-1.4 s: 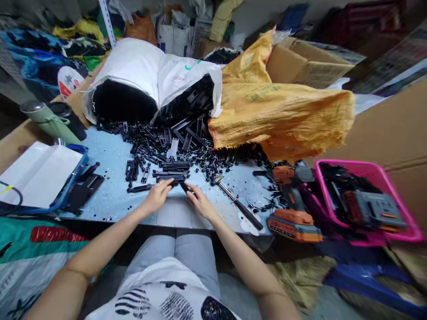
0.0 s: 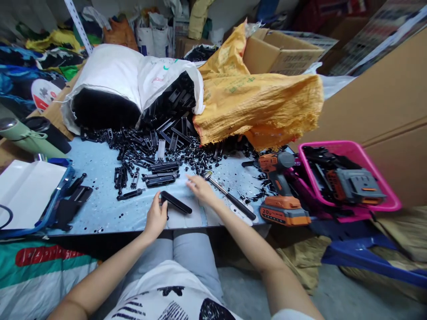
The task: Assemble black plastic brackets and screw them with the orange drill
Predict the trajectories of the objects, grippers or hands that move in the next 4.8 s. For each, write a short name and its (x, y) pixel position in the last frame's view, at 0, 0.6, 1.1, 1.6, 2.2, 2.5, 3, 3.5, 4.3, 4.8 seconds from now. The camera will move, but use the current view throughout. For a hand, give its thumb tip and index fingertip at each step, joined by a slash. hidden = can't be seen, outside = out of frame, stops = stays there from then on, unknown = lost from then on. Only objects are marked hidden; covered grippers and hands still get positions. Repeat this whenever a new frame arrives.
black plastic channel bracket: (177, 203) (169, 204) (165, 203) (164, 205) (167, 204) (174, 202) (174, 202) (172, 202) (174, 202) (172, 210)
short black plastic link: (162, 199) hidden hidden hidden hidden (164, 213) (164, 213) (164, 213) hidden hidden
left hand: (165, 199)/(160, 187) (170, 206)/(179, 199) (177, 204)/(179, 198) (184, 218)/(179, 200) (187, 212)/(186, 200) (190, 167)/(192, 170) (153, 196)/(154, 196) (160, 198)/(156, 195) (184, 215)/(182, 200) (175, 199)/(168, 204)
right hand: (188, 181)/(185, 174) (219, 155)/(226, 151) (197, 211)/(196, 204) (189, 214)/(191, 208) (192, 213)/(194, 208) (206, 178)/(206, 174) (203, 171)/(200, 169) (190, 202)/(188, 203) (193, 213)/(188, 201) (189, 216)/(199, 213)

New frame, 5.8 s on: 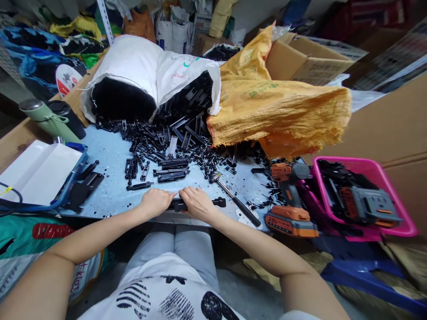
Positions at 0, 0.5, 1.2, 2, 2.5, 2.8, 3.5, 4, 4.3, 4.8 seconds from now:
black plastic channel bracket: (173, 204) (174, 223) (176, 196) (167, 178) stops
long black forked plastic arm: (202, 204) (195, 225) hidden hidden hidden hidden hidden hidden hidden hidden
black plastic channel bracket: hidden hidden hidden (179, 181) (190, 202) (188, 189) (193, 203) (193, 202) (192, 210) (192, 196)
short black plastic link: hidden hidden hidden (127, 165) (151, 184) (171, 194) (162, 188) (180, 196) (175, 183) (183, 194)
left hand: (176, 195)/(166, 201) (176, 218)/(167, 218) (181, 204)/(185, 195) (129, 166)/(124, 166) (157, 185)/(154, 189) (173, 196)/(171, 189) (163, 190)/(164, 181) (180, 196)/(183, 186) (178, 189)/(182, 177) (185, 200)/(188, 189)
right hand: (178, 210)/(180, 196) (200, 228)/(207, 222) (187, 160)/(182, 156) (178, 187)/(174, 176) (191, 208)/(182, 209) (186, 192)/(185, 184) (194, 203)/(186, 196) (184, 206)/(178, 195) (189, 199)/(184, 188) (188, 202)/(185, 186)

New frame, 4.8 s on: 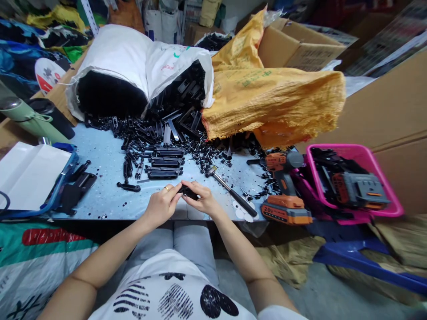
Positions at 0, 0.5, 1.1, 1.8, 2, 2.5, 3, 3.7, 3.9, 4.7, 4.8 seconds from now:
black plastic channel bracket: (189, 192) (184, 203) (171, 199) (170, 198) (169, 198) (166, 201) (179, 198) stops
short black plastic link: (179, 190) (170, 194) hidden hidden hidden hidden (169, 210) (169, 210) (169, 210) (169, 213) hidden
long black forked plastic arm: hidden hidden hidden (204, 191) (195, 207) (193, 208) (204, 206) (204, 206) (204, 206) (202, 205) (197, 204)
left hand: (181, 196)/(184, 185) (172, 195)/(171, 181) (173, 201)/(177, 193) (180, 200)/(181, 194) (182, 203)/(185, 194) (185, 212)/(182, 201) (198, 159)/(201, 159) (158, 194)/(160, 189) (161, 198)/(165, 194) (166, 206)/(170, 195) (177, 210)/(183, 199)
right hand: (184, 198)/(181, 182) (197, 176)/(193, 166) (235, 149)/(228, 146) (212, 194)/(213, 188) (201, 214)/(204, 209) (200, 210)/(201, 205) (223, 175)/(221, 172) (206, 182)/(205, 180) (201, 186)/(201, 184) (195, 202)/(189, 199) (195, 207)/(193, 196)

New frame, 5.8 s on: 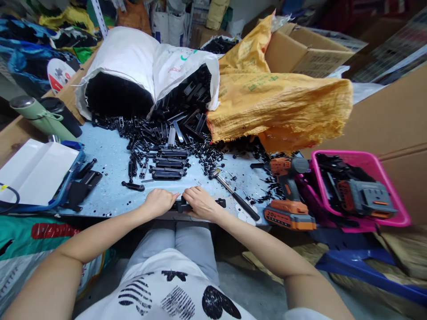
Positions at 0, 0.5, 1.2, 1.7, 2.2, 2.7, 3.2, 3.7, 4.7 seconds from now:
black plastic channel bracket: (176, 205) (176, 251) (170, 186) stops
long black forked plastic arm: (203, 204) (206, 255) hidden hidden hidden hidden hidden hidden hidden
black plastic channel bracket: hidden hidden (199, 125) (198, 155) (195, 200) (190, 197) (191, 190) (186, 191) (180, 201)
short black plastic link: hidden hidden hidden (130, 160) (132, 164) (149, 173) (180, 188) (181, 186) hidden
left hand: (178, 195)/(168, 200) (170, 243)/(175, 241) (173, 176)/(170, 163) (131, 167)/(130, 167) (128, 168)/(127, 168) (150, 177)/(151, 167) (177, 196)/(181, 183) (178, 192)/(182, 177) (185, 204)/(192, 200)
right hand: (181, 211)/(182, 198) (216, 258)/(206, 248) (193, 138)/(195, 131) (200, 156)/(196, 158) (195, 205)/(192, 194) (188, 189)/(185, 177) (187, 199)/(185, 180) (185, 198)/(188, 177) (223, 145)/(227, 146)

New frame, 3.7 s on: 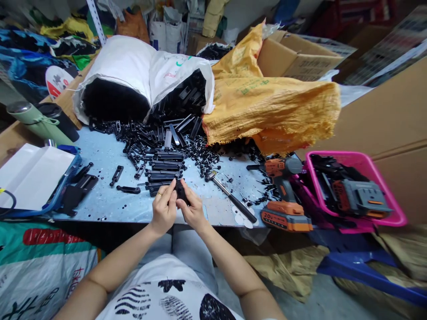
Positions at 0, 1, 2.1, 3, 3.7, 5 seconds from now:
black plastic channel bracket: (181, 192) (177, 203) (169, 201) (166, 206) (181, 203) (182, 204)
short black plastic link: (175, 187) hidden hidden hidden (171, 212) (171, 212)
long black forked plastic arm: hidden (222, 149) (205, 202) (199, 212) (207, 212) (207, 212)
left hand: (173, 192)/(176, 178) (181, 205)/(189, 202) (176, 204)/(181, 197) (186, 219)/(183, 206) (193, 168)/(194, 170) (171, 201)/(168, 200)
right hand: (180, 199)/(182, 178) (219, 146)/(223, 148) (207, 205)/(209, 201) (191, 216)/(196, 211) (230, 179)/(229, 176) (201, 204)/(196, 204)

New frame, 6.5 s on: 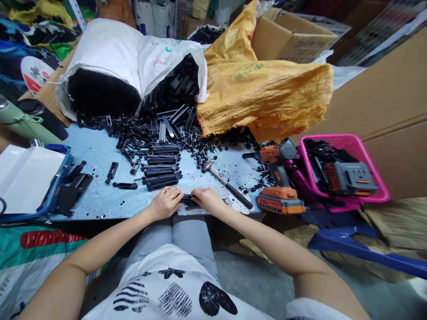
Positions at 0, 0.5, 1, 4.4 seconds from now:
orange and grey cordless drill: (278, 175) (278, 175) (278, 175) (157, 147)
left hand: (179, 203)/(184, 195) (183, 194)/(177, 195) (175, 191)/(166, 195) (180, 187)/(170, 169)
right hand: (192, 199)/(190, 196) (195, 205)/(203, 204) (179, 208)/(178, 194) (152, 160)/(155, 158)

